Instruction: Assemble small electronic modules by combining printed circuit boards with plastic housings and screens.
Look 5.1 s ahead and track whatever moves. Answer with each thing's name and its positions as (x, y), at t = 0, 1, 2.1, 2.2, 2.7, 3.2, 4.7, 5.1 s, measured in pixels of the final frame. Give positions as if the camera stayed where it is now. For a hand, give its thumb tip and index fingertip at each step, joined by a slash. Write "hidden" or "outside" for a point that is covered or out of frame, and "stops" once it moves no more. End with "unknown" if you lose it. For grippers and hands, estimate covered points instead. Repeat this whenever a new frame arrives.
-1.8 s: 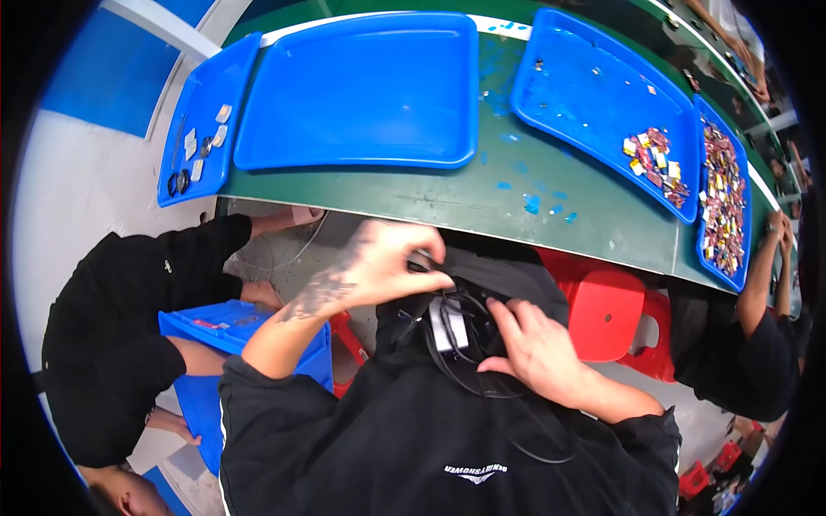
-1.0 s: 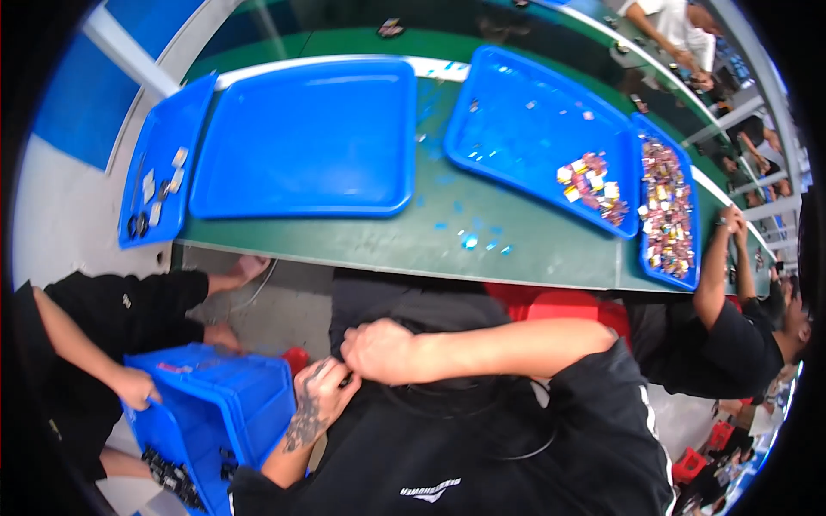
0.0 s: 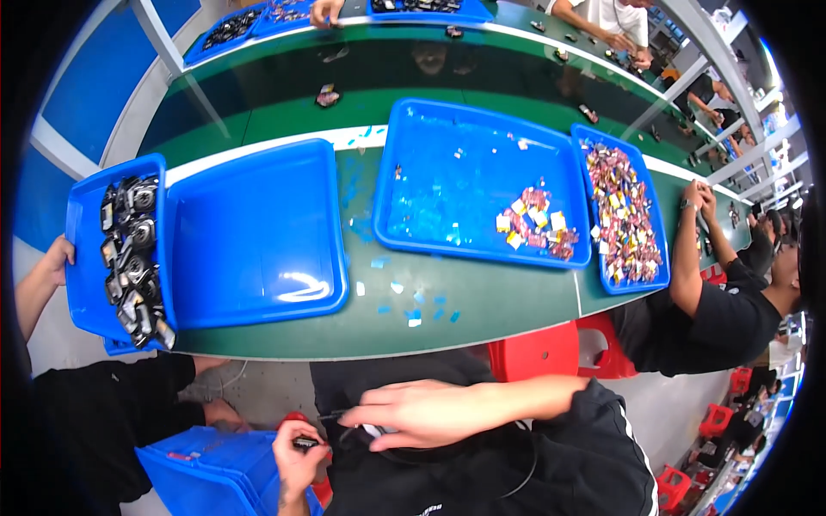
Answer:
black watch housing with screen: (306, 444) (369, 149) (355, 183) (352, 182) (409, 146) (367, 155) (371, 160) (353, 148)
red circuit board with battery: hidden (438, 185) (384, 203) (376, 177) (373, 184) (370, 192) (368, 204) (371, 186)
left hand: (324, 443)/(312, 435) (411, 200)/(412, 169) (392, 199)/(389, 191) (388, 192)/(387, 188) (409, 152)/(408, 139) (360, 169)/(364, 143) (367, 191)/(376, 161) (347, 172)/(350, 139)
right hand: (383, 444)/(357, 421) (457, 171)/(463, 162) (401, 193)/(405, 184) (425, 184)/(425, 174) (459, 143)/(461, 141) (388, 183)/(390, 171) (386, 177)/(394, 172) (389, 204)/(402, 179)

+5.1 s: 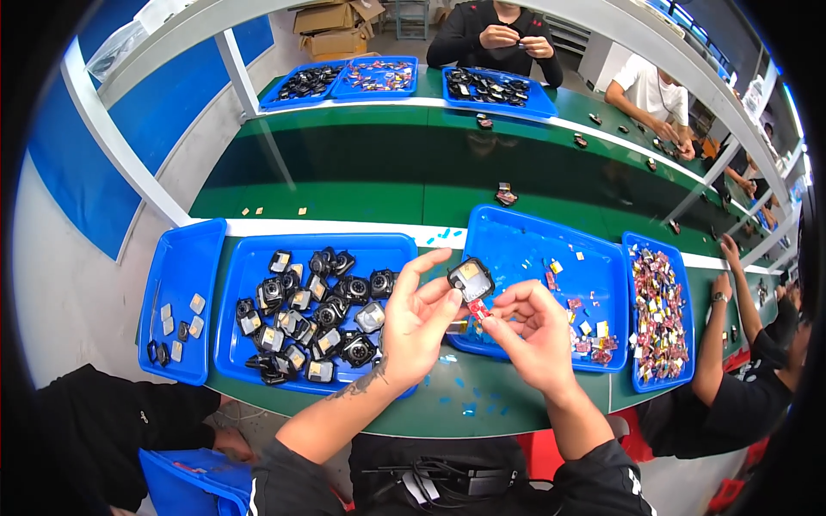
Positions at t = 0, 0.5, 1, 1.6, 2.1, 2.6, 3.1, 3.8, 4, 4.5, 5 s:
black watch housing with screen: (471, 279) (485, 314) (483, 293) (474, 280) (457, 184) (482, 182) stops
black watch housing with screen: hidden hidden hidden hidden (277, 307) (400, 285) (493, 283) (443, 285) (431, 285) (421, 277) (438, 280)
red circuit board with battery: (478, 310) (497, 331) (491, 305) (474, 289) (467, 189) (492, 191) stops
red circuit board with battery: hidden hidden hidden hidden hidden (569, 282) (556, 276) (481, 310) stops
left hand: (457, 292)/(462, 261) (476, 337)/(488, 320) (479, 320)/(483, 289) (470, 306)/(450, 253) unknown
right hand: (484, 321)/(497, 301) (506, 324)/(508, 319) (490, 316)/(511, 297) (492, 281)/(498, 248) (466, 193)/(476, 178) (394, 271)/(398, 269) (546, 264)/(551, 256) (488, 303)/(495, 297) (485, 305)/(495, 302) (516, 297)/(514, 286) (504, 305)/(507, 293)

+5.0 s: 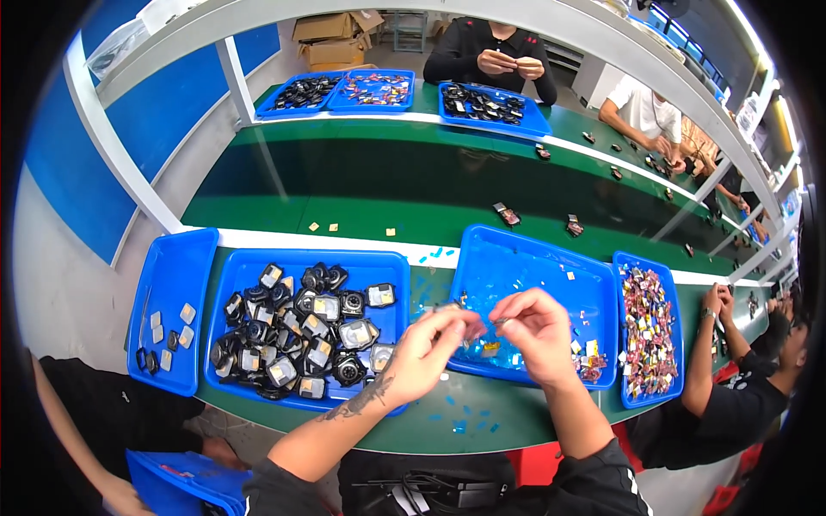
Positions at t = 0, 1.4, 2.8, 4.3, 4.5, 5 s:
black watch housing with screen: (452, 319) (490, 321) (477, 323) (432, 318) (446, 209) (485, 203)
red circuit board with battery: (475, 332) (485, 351) (487, 343) (423, 329) (444, 218) (497, 213)
left hand: (465, 336)/(478, 327) (467, 347)/(476, 313) (462, 346)/(474, 326) (458, 330)/(438, 277) (378, 303)/(375, 278) (403, 298)/(403, 278)
right hand: (500, 327)/(504, 315) (476, 338)/(481, 334) (489, 341)/(488, 335) (477, 318)/(482, 287) (469, 220)/(474, 199) (435, 233)/(436, 237)

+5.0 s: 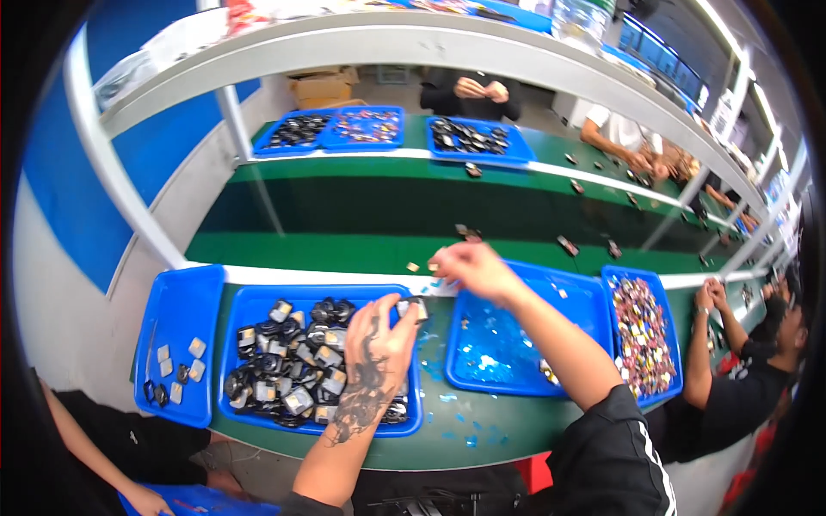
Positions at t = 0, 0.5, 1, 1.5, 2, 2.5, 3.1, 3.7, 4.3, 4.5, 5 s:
black watch housing with screen: (412, 310) (447, 373) (453, 349) (454, 345) (450, 345) (449, 341) (476, 341) (482, 351) stops
red circuit board with battery: hidden hidden (556, 326) (479, 353) (469, 354) (482, 361) (478, 365) (485, 372) stops
left hand: (411, 325)/(411, 306) (462, 379)/(462, 354) (457, 352)/(456, 322) (476, 365)/(474, 357) (466, 350)/(479, 353) (455, 344)/(459, 320) (470, 363)/(472, 327) (475, 371)/(481, 334) (472, 369)/(473, 332) stops
right hand: (436, 263)/(436, 267) (494, 363)/(492, 351) (569, 333)/(571, 328) (485, 352)/(488, 344) (505, 338)/(495, 323) (496, 341)/(495, 331) (482, 356)/(483, 348) (489, 360)/(492, 355) (484, 359)/(489, 354) (482, 362)/(488, 358) (481, 358)/(494, 358)

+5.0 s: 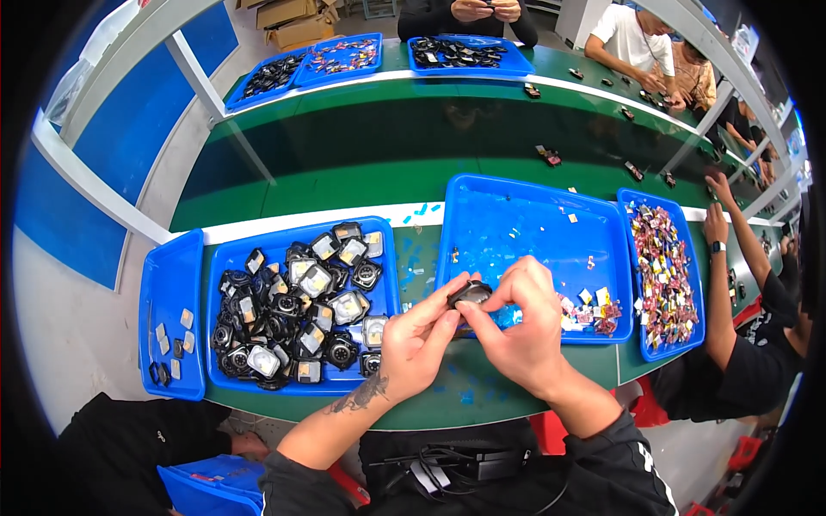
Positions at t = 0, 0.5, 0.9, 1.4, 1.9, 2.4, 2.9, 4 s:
black watch housing with screen: (470, 294) (439, 280) (448, 302) (449, 302) (442, 306) (436, 147) (489, 161) (489, 161)
red circuit board with battery: (467, 322) (451, 315) (468, 308) (464, 303) (461, 304) (431, 160) (486, 172) (486, 172)
left hand: (456, 316)/(459, 272) (436, 309)/(458, 287) (456, 316)/(463, 311) (462, 319)/(467, 283) (465, 320)/(471, 281) (376, 301)/(379, 270) (366, 286)/(363, 275) (487, 334)/(491, 304)
right hand: (468, 305)/(483, 306) (476, 311)/(472, 300) (482, 312)/(485, 301) (475, 309)/(491, 274) (479, 313)/(493, 273) (480, 162)/(491, 137) (526, 158)/(530, 146) (504, 324)/(504, 310)

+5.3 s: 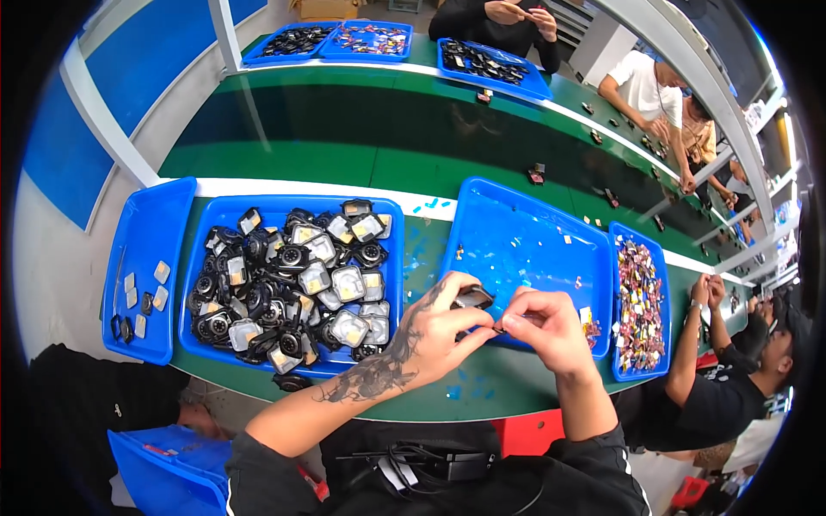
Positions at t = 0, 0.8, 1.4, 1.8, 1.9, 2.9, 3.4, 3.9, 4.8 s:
black watch housing with screen: (474, 298) (462, 288) (483, 280) (489, 283) (488, 285) (480, 276) (477, 298) (481, 284) (478, 276)
red circuit board with battery: (498, 326) (495, 301) (483, 318) (487, 322) (487, 321) (490, 307) (489, 312) (490, 301) (472, 285)
left hand: (489, 332)/(487, 319) (472, 299)/(477, 265) (469, 300)/(476, 269) (475, 308)/(485, 279) (476, 308)/(483, 279) (463, 308)/(490, 293) (475, 320)/(481, 308) (477, 314)/(488, 279) (468, 302)/(443, 239)
right hand: (504, 318)/(499, 319) (508, 295)/(508, 283) (488, 303)/(492, 292) (488, 300)/(493, 295) (487, 302)/(492, 296) (499, 302)/(499, 291) (499, 315)/(504, 304) (495, 304)/(517, 297) (479, 293)/(495, 264)

